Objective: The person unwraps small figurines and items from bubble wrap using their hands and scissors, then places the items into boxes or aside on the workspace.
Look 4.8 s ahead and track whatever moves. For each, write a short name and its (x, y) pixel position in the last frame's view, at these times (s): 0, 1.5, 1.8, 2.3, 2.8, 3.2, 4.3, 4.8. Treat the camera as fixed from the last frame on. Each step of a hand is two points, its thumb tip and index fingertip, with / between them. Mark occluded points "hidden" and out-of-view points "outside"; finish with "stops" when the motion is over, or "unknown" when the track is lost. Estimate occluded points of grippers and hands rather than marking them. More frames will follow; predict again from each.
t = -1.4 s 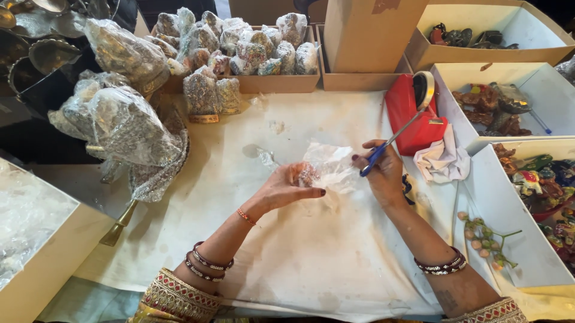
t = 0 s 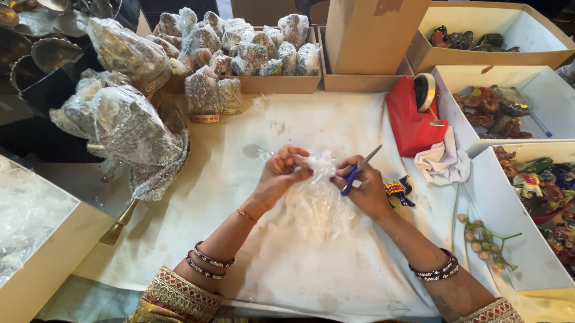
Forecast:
blue-handled scissors: (358, 169) (333, 170) (332, 172) (326, 175) (325, 175) (332, 169) (369, 152) (382, 147)
clear bubble wrap sheet: (320, 199) (287, 163) (289, 165) (291, 179) (296, 176) (294, 177) (313, 183) (320, 181)
left hand: (310, 172)/(308, 157) (282, 142)/(283, 149) (281, 143)/(278, 145) (298, 160)/(298, 157) (299, 164)/(301, 159) (291, 151)/(292, 152) (295, 157)/(295, 153) (284, 162)/(286, 147)
right hand: (333, 179)/(340, 168) (325, 194)/(336, 168) (325, 194)/(332, 165) (325, 195)/(332, 166) (326, 193)/(332, 170) (328, 187)/(339, 165) (343, 171)/(354, 151) (357, 163)/(370, 144)

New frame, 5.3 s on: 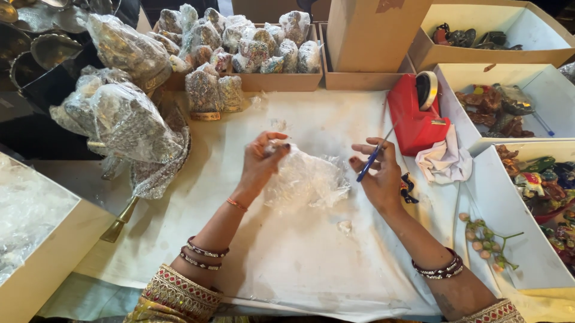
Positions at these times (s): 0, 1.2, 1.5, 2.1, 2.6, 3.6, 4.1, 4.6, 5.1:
blue-handled scissors: (376, 153) (323, 175) (331, 169) (325, 175) stops
clear bubble wrap sheet: (307, 179) (300, 165) (300, 170) (302, 174) (305, 178) (305, 179) (308, 185) stops
left hand: (288, 148)/(286, 140) (296, 155)/(304, 158) (285, 146)/(293, 151) (289, 149)/(297, 151) (294, 154)/(299, 155) (289, 149)/(292, 152) (303, 159)/(305, 159) (294, 149)/(296, 155) (292, 147)/(295, 152)
right hand: (351, 159)/(369, 143) (318, 192)/(326, 165) (323, 189)/(333, 163) (322, 197)/(331, 171) (323, 191)/(333, 168) (322, 197)/(331, 174) (330, 195)/(332, 171) (328, 193)/(333, 172) (325, 197)/(334, 175)

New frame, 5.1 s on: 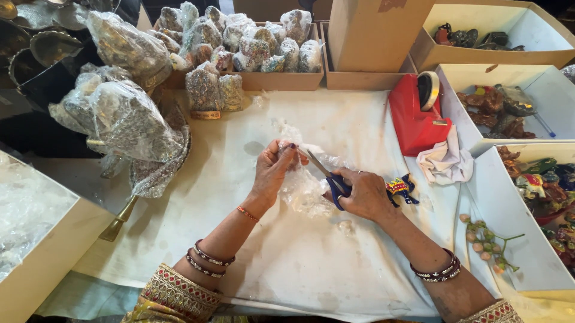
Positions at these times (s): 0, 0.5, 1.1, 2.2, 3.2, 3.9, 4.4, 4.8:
blue-handled scissors: (329, 176) (329, 173) (330, 173) (330, 176) (344, 163) (346, 156) (333, 165) (336, 157)
clear bubble wrap sheet: (305, 187) (309, 192) (309, 192) (306, 195) (312, 197) stops
left hand: (293, 147)/(296, 151) (308, 158)/(308, 163) (301, 154)/(301, 153) (302, 159)/(304, 142) (292, 151)/(289, 136) (309, 164)/(308, 147) (305, 159)/(310, 156) (303, 157)/(304, 148)
right hand: (325, 196)/(334, 174) (340, 194)/(335, 169) (330, 192)/(334, 174) (327, 200)/(336, 185) (342, 181)/(352, 152) (340, 178)/(355, 148) (337, 188)/(337, 157) (338, 181)/(344, 151)

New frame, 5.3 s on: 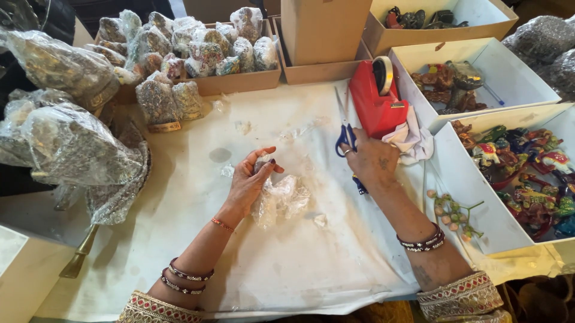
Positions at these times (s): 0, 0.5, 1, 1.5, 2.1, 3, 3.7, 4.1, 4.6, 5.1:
blue-handled scissors: (345, 126) (349, 132) (352, 147) (352, 147) hidden hidden hidden hidden hidden hidden
clear bubble wrap sheet: (282, 198) (282, 198) (294, 178) (366, 120) (339, 139) (331, 148) (334, 148) (332, 149) (333, 146) (337, 147)
bunch of clear plastic scraps: hidden hidden hidden (287, 140) (287, 140) (260, 107) (280, 172) (305, 170) (305, 155) (249, 190)
left hand: (273, 162)/(276, 150) (268, 159)/(271, 145) (270, 160)/(276, 147) (309, 199)/(302, 168) (261, 162)/(270, 157) (256, 107)/(261, 104) (255, 194)/(248, 149) (312, 206)/(314, 156) (307, 164)/(299, 157) (251, 192)/(249, 190)
right hand: (341, 147)/(356, 134) (333, 142)/(349, 126) (311, 173)/(303, 164) (377, 122)/(380, 117) (351, 137)/(353, 133) (346, 143)/(351, 136) (349, 140)/(351, 135) (347, 142)/(350, 135) (350, 139)/(353, 134) (347, 136)/(351, 135)

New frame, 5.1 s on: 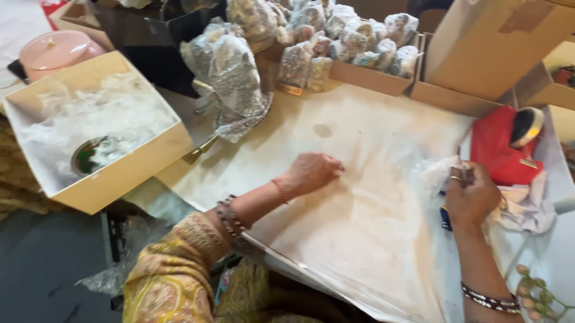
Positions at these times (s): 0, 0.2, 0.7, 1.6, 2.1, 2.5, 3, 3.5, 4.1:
bunch of clear plastic scraps: (341, 170) (254, 110) hidden hidden hidden hidden hidden hidden hidden
small clear plastic scrap: hidden hidden hidden hidden hidden hidden (392, 170) (390, 188) (272, 144)
left hand: (339, 174)/(337, 172) (260, 113)/(256, 116) (65, 39)/(95, 47) (402, 188)/(402, 142) (377, 188)/(388, 189) (385, 191)/(385, 172) (394, 176)/(392, 173) (390, 188)/(391, 186) (263, 149)/(267, 141)
right hand: (456, 167)/(461, 167) (457, 170)/(459, 166) (453, 171)/(456, 169) (469, 171)/(470, 169) (465, 169)/(468, 168) (466, 171)/(468, 170) (462, 169)/(465, 166) (458, 169)/(464, 166) (463, 169)/(468, 166)

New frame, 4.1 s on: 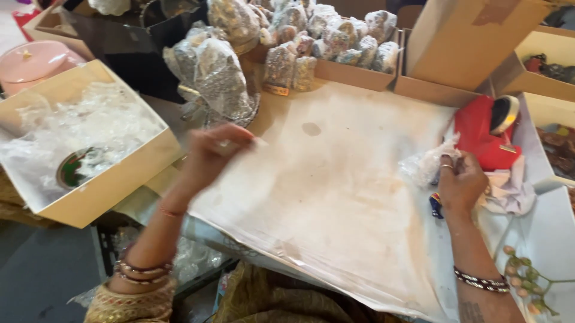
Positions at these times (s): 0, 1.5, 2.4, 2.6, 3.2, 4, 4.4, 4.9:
clear bubble wrap sheet: (426, 163) (434, 161) (443, 157) (440, 156) (436, 154) (430, 159) (431, 155) (434, 151)
left hand: (250, 148)/(252, 141) (184, 116)/(182, 118) (395, 314)/(416, 308) (383, 302)/(389, 297) (402, 310)/(416, 287) (407, 301)/(408, 295) (406, 283)/(408, 272) (395, 245)/(394, 241)
right hand: (445, 156)/(449, 153) (454, 159)/(454, 157) (463, 156)/(463, 148) (461, 156)/(463, 147) (456, 155)/(450, 152) (453, 158)/(455, 149) (454, 148)/(453, 147) (453, 149)/(452, 149)

